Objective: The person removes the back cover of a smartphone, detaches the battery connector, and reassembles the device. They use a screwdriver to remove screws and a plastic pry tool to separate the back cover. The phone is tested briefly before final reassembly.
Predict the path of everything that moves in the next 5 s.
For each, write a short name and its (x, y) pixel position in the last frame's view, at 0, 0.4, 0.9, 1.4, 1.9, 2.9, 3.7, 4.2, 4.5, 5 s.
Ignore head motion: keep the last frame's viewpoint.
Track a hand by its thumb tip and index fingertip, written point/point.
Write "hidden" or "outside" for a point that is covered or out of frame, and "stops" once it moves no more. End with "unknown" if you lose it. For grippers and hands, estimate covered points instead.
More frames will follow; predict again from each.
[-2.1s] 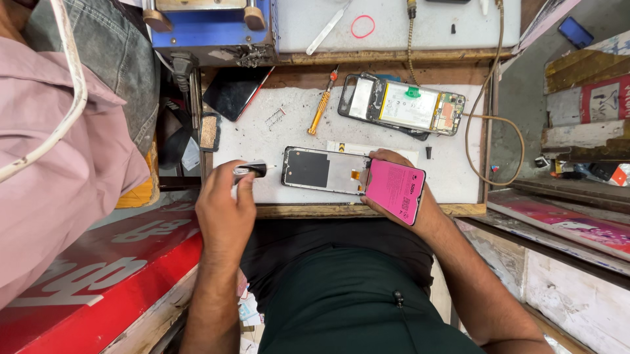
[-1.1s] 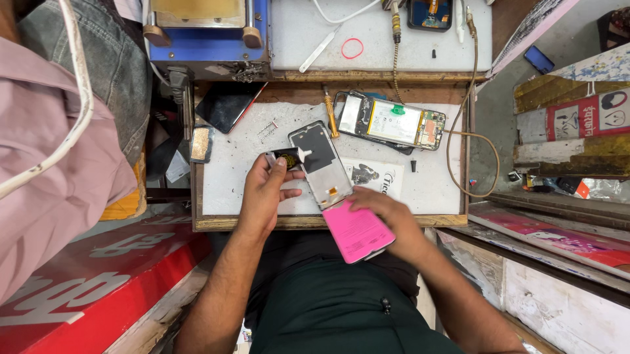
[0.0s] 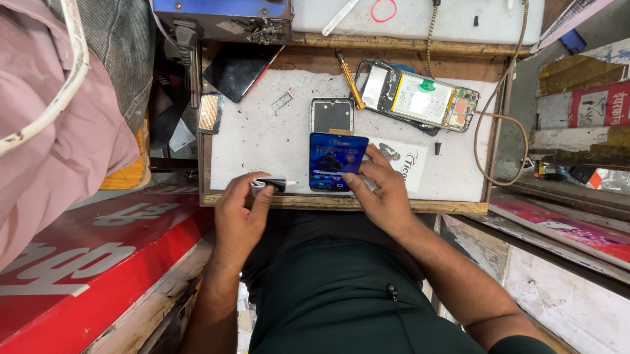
black glue tube: (271, 184) (312, 199) (332, 192) (331, 194) (331, 195) (316, 189) (293, 186) (284, 183) (301, 191) (309, 187)
smartphone body with yellow back: (332, 120) (334, 114) (344, 106) (342, 107) (344, 108) (354, 103) (340, 143) stops
replacement screen with pink backing: (336, 161) (323, 153) (324, 145) (322, 147) (322, 147) (331, 143) (337, 142) stops
left hand: (269, 189)/(264, 176) (311, 204)/(305, 193) (332, 195)/(327, 185) (331, 195)/(326, 187) (329, 195)/(325, 189) (311, 189)/(310, 180) (290, 188)/(284, 176) (283, 186)/(275, 176) (303, 192)/(299, 179) (312, 189)/(304, 179)
right hand: (346, 178)/(343, 174) (340, 169)/(338, 161) (338, 160)/(339, 157) (337, 162)/(338, 158) (337, 162)/(338, 159) (343, 158)/(345, 156) (347, 159)/(348, 157) stops

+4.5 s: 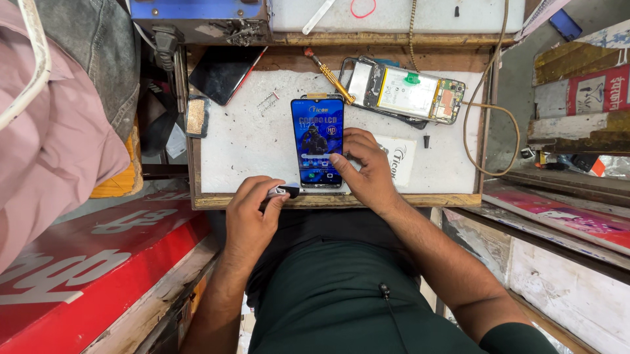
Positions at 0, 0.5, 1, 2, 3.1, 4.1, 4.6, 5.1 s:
black glue tube: (285, 192) (292, 188) (291, 188) (270, 183) (290, 188) (288, 183) (250, 159) (247, 161)
smartphone body with yellow back: (321, 144) (321, 140) (319, 140) (316, 108) (317, 136) (316, 135) (316, 137) (311, 104)
replacement screen with pink backing: (318, 143) (318, 142) (317, 141) (324, 150) (324, 224) (323, 224) (331, 188) (323, 145)
left hand: (287, 193)/(281, 180) (295, 190)/(287, 180) (292, 188)/(286, 180) (272, 184)/(263, 173) (287, 189)/(282, 178) (283, 182)/(280, 172) (256, 170)/(238, 152) (311, 195)/(306, 180)
right hand: (331, 156)/(331, 156) (330, 156)/(330, 157) (328, 155)/(329, 155) (338, 162)/(337, 158) (339, 208)/(337, 211) (339, 208)/(336, 212) (338, 186)/(339, 183) (338, 159)/(336, 150)

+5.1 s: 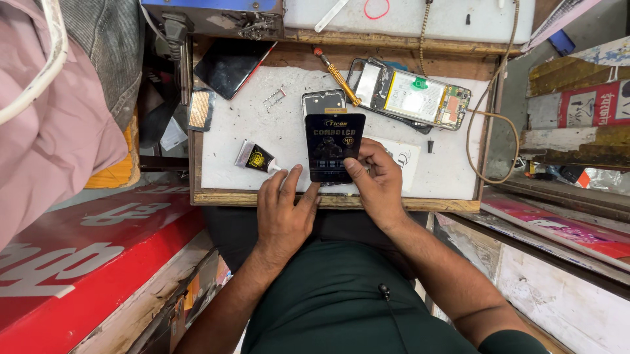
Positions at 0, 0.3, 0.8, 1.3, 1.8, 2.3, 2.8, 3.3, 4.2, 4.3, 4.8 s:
smartphone body with yellow back: (324, 106) (321, 102) (324, 141) (352, 164) (357, 155) (358, 155) (407, 152) (370, 175) (422, 182) (424, 182) (416, 188)
replacement screen with pink backing: (334, 148) (332, 143) (331, 143) (354, 167) (359, 158) (360, 156) (400, 147) (363, 174) (396, 200) (400, 203) (388, 197)
left hand: (318, 198)/(315, 183) (320, 196)/(311, 181) (295, 192)/(285, 179) (337, 149)/(370, 112) (322, 147)/(350, 123) (325, 167)/(352, 126) (375, 183)/(376, 144) (354, 205)/(360, 161) (403, 243)/(369, 172) (404, 245)/(369, 174) (392, 248)/(371, 173)
right hand: (349, 162)/(347, 153) (347, 159)/(345, 148) (345, 159)/(343, 149) (366, 143)/(361, 135) (371, 135)/(376, 117) (419, 192)/(424, 177) (403, 170)/(453, 130) (368, 185)/(402, 148) (419, 223)/(451, 140) (423, 226)/(460, 144) (407, 230)/(458, 163)

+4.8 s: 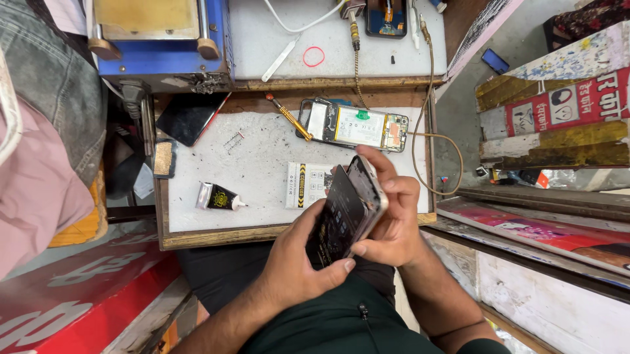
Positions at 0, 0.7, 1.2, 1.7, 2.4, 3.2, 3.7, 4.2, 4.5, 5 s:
smartphone body with yellow back: (359, 206) (343, 225) (344, 225) (348, 206) (343, 179) (338, 171) (333, 175) stops
replacement screen with pink backing: (337, 218) (333, 224) (335, 222) (340, 205) hidden hidden hidden hidden hidden hidden
left hand: (349, 265)/(324, 198) (336, 269)/(333, 209) (333, 269)/(336, 210) (340, 249)/(341, 194) (222, 143)/(216, 134) (277, 180)/(277, 170) (309, 190)/(307, 177) (306, 189)/(303, 176) (308, 186)/(306, 173) (313, 192)/(315, 179)
right hand: (353, 246)/(384, 182) (342, 237)/(360, 194) (354, 233)/(377, 166) (333, 225)/(355, 147) (325, 199)/(338, 151) (318, 194)/(335, 144) (314, 197)/(326, 149) (312, 197)/(322, 149) (309, 193)/(322, 152) (306, 196)/(327, 159)

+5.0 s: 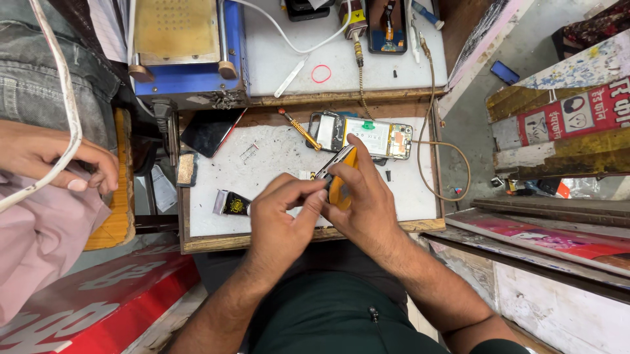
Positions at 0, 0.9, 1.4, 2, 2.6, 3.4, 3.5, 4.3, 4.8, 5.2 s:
smartphone body with yellow back: (340, 177) (341, 182) (334, 195) (365, 195) (405, 228) (361, 231) (358, 232) (357, 226) (356, 207) (351, 187)
gold screwdriver: (302, 131) (302, 131) (302, 131) (302, 131) (301, 143) (275, 196) (309, 209) (319, 218) (352, 234) (361, 231)
left hand: (323, 194)/(325, 181) (262, 174)/(249, 152) (326, 218)/(317, 165) (241, 176)/(232, 160) (288, 132)/(292, 123) (299, 232)/(223, 153) (327, 238)/(290, 173) (329, 241)/(312, 183) (351, 255)/(372, 237) (349, 252)/(394, 232)
right hand: (318, 200)/(336, 163) (327, 206)/(346, 170) (328, 226)/(334, 183) (357, 221)/(365, 178) (419, 273)/(410, 197) (360, 274)/(354, 216) (357, 271)/(342, 205) (363, 261)/(341, 213) (359, 254)/(348, 218) (355, 239)/(338, 197)

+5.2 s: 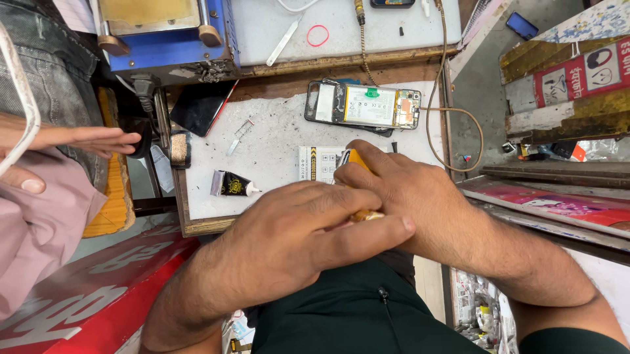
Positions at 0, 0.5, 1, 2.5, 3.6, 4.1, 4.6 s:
smartphone body with yellow back: (354, 162) (344, 177) (326, 169) (324, 168) (324, 167) (323, 165) (354, 183)
gold screwdriver: (367, 215) hidden hidden (277, 177) hidden (260, 166) (230, 156)
left hand: (354, 237)/(406, 217) (323, 177)/(347, 146) (308, 178)/(300, 156) (303, 176)/(281, 159) (301, 171)/(293, 149) (282, 159)/(255, 143) (250, 152)/(220, 140)
right hand: (361, 218)/(341, 174) (338, 192)/(323, 140) (337, 190)/(311, 153) (337, 191)/(311, 156) (339, 191)/(313, 153) (335, 191)/(312, 153) (345, 210)/(340, 156)

